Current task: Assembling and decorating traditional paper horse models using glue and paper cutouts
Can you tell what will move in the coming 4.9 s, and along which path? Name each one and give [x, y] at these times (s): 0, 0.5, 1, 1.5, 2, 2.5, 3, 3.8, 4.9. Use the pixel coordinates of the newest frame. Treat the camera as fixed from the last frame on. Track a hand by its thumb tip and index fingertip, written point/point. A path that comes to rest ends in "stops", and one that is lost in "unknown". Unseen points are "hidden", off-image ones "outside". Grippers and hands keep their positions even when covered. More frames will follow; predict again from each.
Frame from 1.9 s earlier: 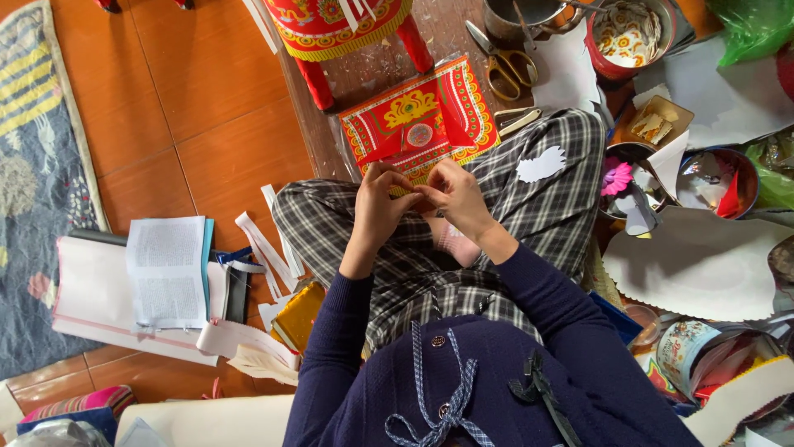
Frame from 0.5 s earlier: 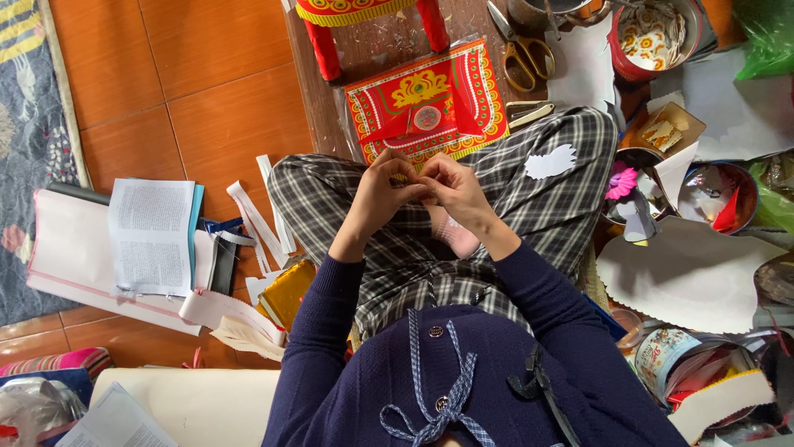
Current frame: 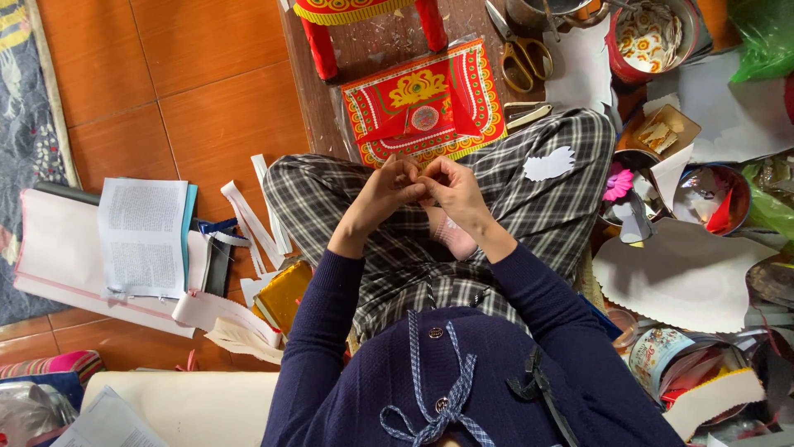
red paper horse ear: [386, 128] [386, 128] [386, 128] [394, 119] [409, 145] [407, 154] [412, 147] [411, 164] [392, 187]
small cream stapler: [526, 113] [526, 113] [512, 97] [498, 82] [469, 132] [440, 183] [442, 178] [441, 186] hidden
left hand: [430, 192]/[419, 186] [395, 147]/[398, 151] [388, 146]/[392, 128] [392, 127]/[386, 118] [402, 140]/[394, 136] [401, 155]/[402, 153] [405, 151]/[402, 131] [407, 154]/[415, 151] [403, 173]/[402, 142]
right hand: [415, 177]/[420, 182] [425, 162]/[428, 165] [509, 107]/[512, 105] [485, 94]/[494, 91] [417, 147]/[415, 144] [430, 146]/[436, 137] [440, 134]/[439, 130] [425, 148]/[424, 143] [393, 185]/[397, 179]

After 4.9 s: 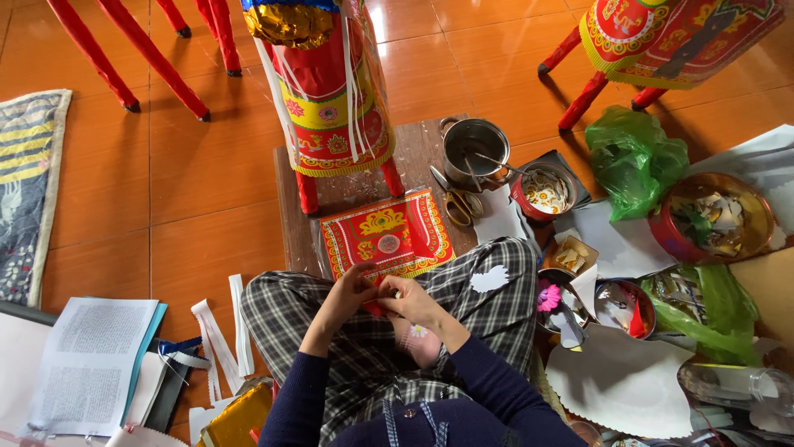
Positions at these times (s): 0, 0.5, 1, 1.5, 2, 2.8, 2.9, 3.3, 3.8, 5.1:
red paper horse ear: [375, 302] [380, 290] [384, 278] [388, 275] [379, 265] [389, 277] [389, 277] [391, 274] [377, 255] [367, 238]
small cream stapler: hidden [404, 280] [402, 284] [399, 286] [422, 267] hidden hidden hidden hidden [418, 246]
left hand: [380, 294]/[379, 268] [382, 287]/[377, 268] [376, 286]/[382, 291] [378, 286]/[383, 293] [367, 279]/[371, 283] [371, 292]/[376, 280] [371, 293]/[375, 281] [378, 302]/[378, 275] [373, 270]/[371, 265] [379, 258]/[381, 252]
right hand: [372, 303]/[375, 298] [385, 283]/[387, 269] [386, 280]/[386, 264] [383, 285]/[379, 268] [417, 258]/[412, 253] [366, 297]/[373, 295] [368, 294]/[374, 293] [365, 288]/[372, 289] [390, 264]/[389, 259] [413, 250]/[410, 231]

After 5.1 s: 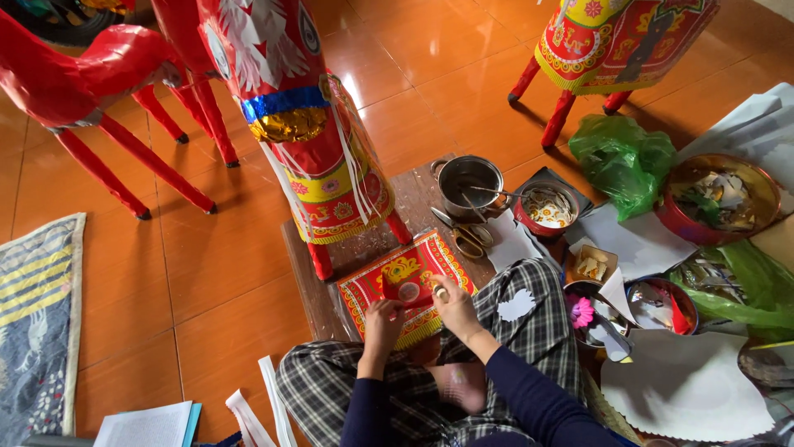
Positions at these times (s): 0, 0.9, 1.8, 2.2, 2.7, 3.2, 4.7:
red paper horse ear: [437, 281] [398, 293] [409, 302] [410, 312] [408, 320] [412, 305] [431, 293]
small cream stapler: [440, 293] [445, 322] [437, 325] [439, 329] [429, 321] [438, 303] hidden
left hand: [405, 312]/[405, 306] [403, 300]/[400, 302] [399, 302]/[406, 303] [410, 307]/[411, 306] [412, 317]/[411, 298] [422, 310]/[423, 310] [417, 313]/[425, 295]
right hand: [436, 298]/[429, 280] [418, 308]/[418, 295] [420, 295]/[421, 296] [412, 310]/[414, 305] [414, 331]/[411, 325] [416, 306]/[416, 295] [422, 308]/[431, 309]

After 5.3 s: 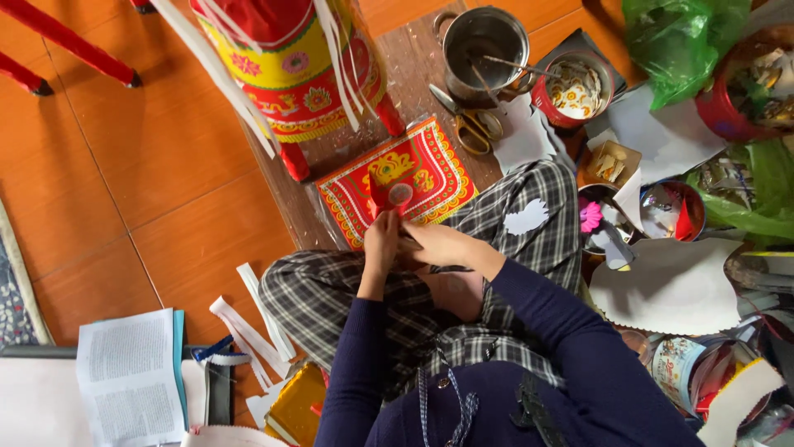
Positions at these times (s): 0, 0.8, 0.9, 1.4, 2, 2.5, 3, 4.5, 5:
red paper horse ear: [402, 220] [397, 201] [396, 200] [397, 206] [431, 264] [438, 254] [414, 225] [421, 233] [424, 233]
wooden glue stick: [485, 84] [437, 91] [435, 91] [489, 91] stops
small gold paper cutout: hidden hidden hidden hidden hidden hidden hidden [467, 226] [440, 234]
left hand: [395, 210]/[397, 216] [393, 218]/[400, 209] [393, 217]/[401, 208] [395, 217]/[401, 208] [438, 266]/[442, 265] [436, 263]/[442, 259] [413, 236]/[416, 232] [431, 234]/[434, 229] [425, 241]/[431, 244]
right hand: [410, 257]/[401, 232] [435, 83]/[447, 68] [433, 84]/[447, 66] [453, 125]/[451, 104] [443, 271]/[439, 264] [486, 241]/[492, 242] [611, 174]/[608, 159] [458, 241]/[459, 219] [428, 254]/[427, 218]

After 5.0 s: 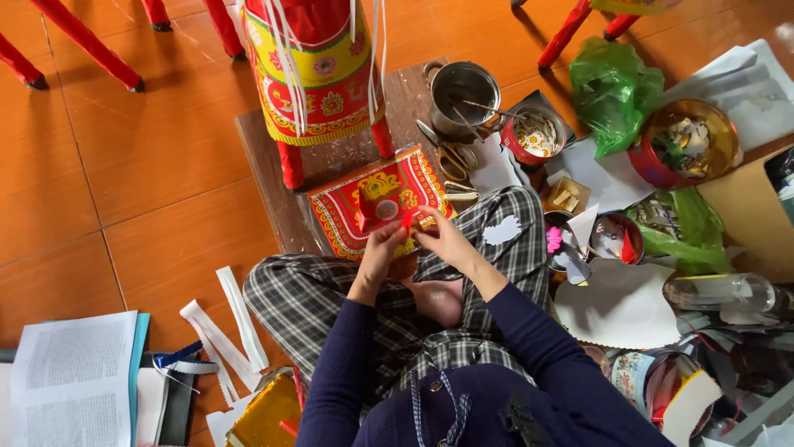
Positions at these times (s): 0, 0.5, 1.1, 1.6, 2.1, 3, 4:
red paper horse ear: [411, 219] [395, 216] [404, 217] [417, 213] [414, 217] hidden [404, 236]
wooden glue stick: [466, 123] [466, 123] [466, 123] [466, 123] [466, 123] [466, 123] [420, 120]
left hand: [412, 223]/[417, 228] [399, 220]/[400, 235] [393, 229]/[395, 220] [402, 234]/[405, 222] [403, 236]/[405, 229] [393, 226]/[382, 210] [355, 213]/[350, 211]
right hand: [413, 239]/[413, 208] [410, 219]/[414, 211] [406, 227]/[414, 220] [407, 222]/[422, 184] [407, 228]/[419, 188] [423, 161]/[421, 147] [417, 113]/[431, 99]

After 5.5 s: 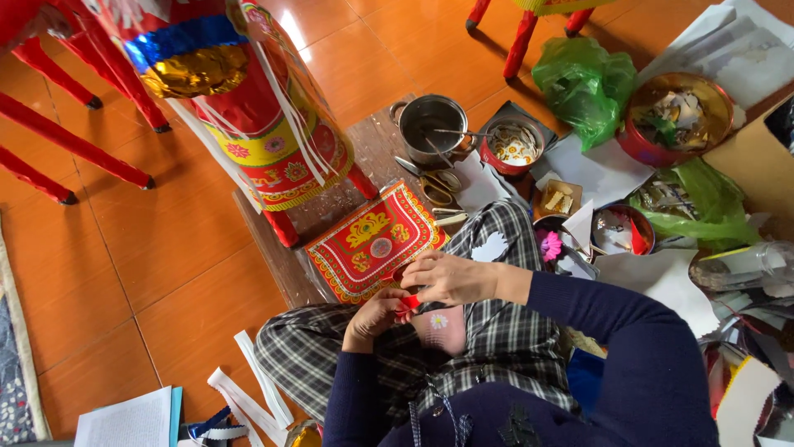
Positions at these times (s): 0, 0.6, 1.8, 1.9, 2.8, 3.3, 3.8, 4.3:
red paper horse ear: [408, 304] [413, 290] [395, 270] [399, 269] [376, 264] [374, 268] [385, 267] [396, 266]
small gold paper cutout: hidden hidden [566, 192] [572, 191] [380, 265] [378, 270] [391, 265] [399, 267]
left hand: [407, 311]/[417, 308] [409, 303]/[417, 302] [393, 280]/[395, 276] [395, 278]/[397, 274] [391, 277]/[385, 266] [384, 277]/[384, 273] [388, 275]/[391, 278] [395, 278]/[396, 281]
right hand: [416, 305]/[424, 300] [450, 254]/[454, 258] [584, 201]/[574, 187] [586, 202]/[581, 188] [407, 281]/[376, 260] [403, 291]/[377, 273] [393, 273]/[395, 239] [397, 274]/[400, 237]

